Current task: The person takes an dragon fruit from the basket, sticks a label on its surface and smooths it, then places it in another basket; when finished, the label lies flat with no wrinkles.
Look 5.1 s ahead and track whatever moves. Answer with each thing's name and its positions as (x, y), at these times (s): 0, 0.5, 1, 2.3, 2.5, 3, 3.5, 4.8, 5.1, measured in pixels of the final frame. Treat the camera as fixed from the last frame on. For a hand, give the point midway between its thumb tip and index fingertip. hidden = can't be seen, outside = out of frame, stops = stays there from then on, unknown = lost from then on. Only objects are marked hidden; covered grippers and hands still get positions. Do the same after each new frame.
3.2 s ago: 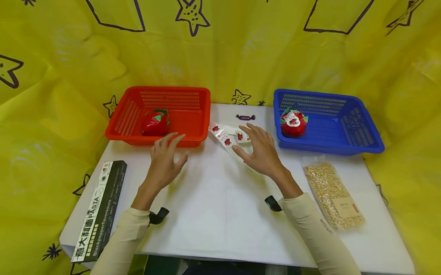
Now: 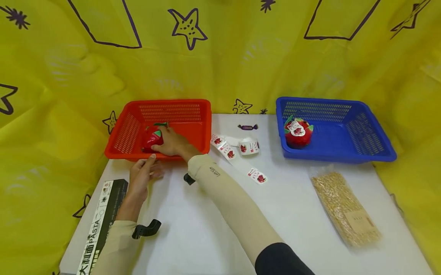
red dragon fruit: (154, 138) (152, 138) (151, 138) (167, 129) (173, 132) (214, 155) (245, 192) (246, 212) (245, 210)
right hand: (158, 137) (148, 139) (145, 138) (161, 130) (169, 133) (211, 157) (243, 196) (244, 216) (242, 215)

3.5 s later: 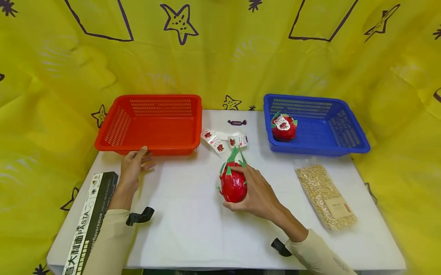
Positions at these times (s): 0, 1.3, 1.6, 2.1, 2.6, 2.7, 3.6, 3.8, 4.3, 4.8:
red dragon fruit: (233, 183) (235, 202) stops
white strip of fruit labels: (218, 146) (218, 146) (218, 146) (218, 146) (218, 146) (218, 146) (228, 139) (226, 138) (227, 142) (224, 141)
left hand: (149, 149) (149, 148) (149, 149) (163, 154) (211, 162) (219, 160) (228, 153) (226, 153) (233, 155) (230, 151)
right hand: (231, 185) (232, 205) (230, 203) (239, 194) (254, 167) (251, 164) (246, 158) (244, 156) (242, 159) (242, 162)

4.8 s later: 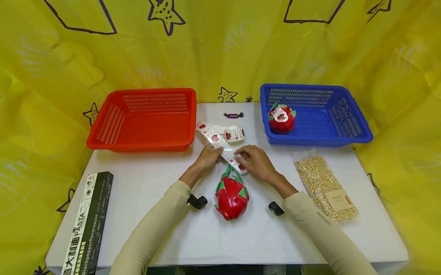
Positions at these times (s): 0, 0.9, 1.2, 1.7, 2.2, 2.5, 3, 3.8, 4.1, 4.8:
white and red fruit sticker: (238, 165) (244, 165) (237, 180) (227, 199) (227, 200) (228, 198) stops
left hand: (226, 147) (222, 143) (223, 149) (222, 155) (225, 161) (231, 173) (233, 180) (232, 185) (233, 186) (233, 182)
right hand: (239, 158) (252, 161) (247, 172) (236, 190) (236, 190) (236, 189) (238, 184) (235, 195) stops

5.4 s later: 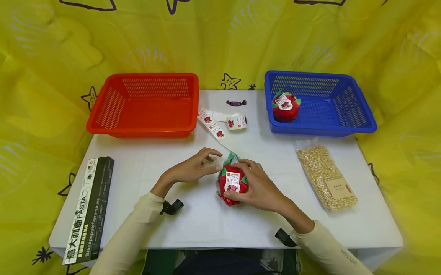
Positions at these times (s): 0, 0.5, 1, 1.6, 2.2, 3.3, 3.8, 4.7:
red dragon fruit: (233, 183) (232, 183) (237, 190) (274, 179) (307, 128) (320, 109) (313, 112) (313, 113)
white and red fruit sticker: (232, 183) (232, 183) (238, 189) (279, 180) (311, 129) (322, 107) (317, 111) (318, 110)
left hand: (224, 163) (209, 164) (225, 148) (263, 126) (276, 123) stops
right hand: (231, 181) (230, 179) (237, 184) (276, 174) (311, 123) (322, 103) (317, 108) (319, 105)

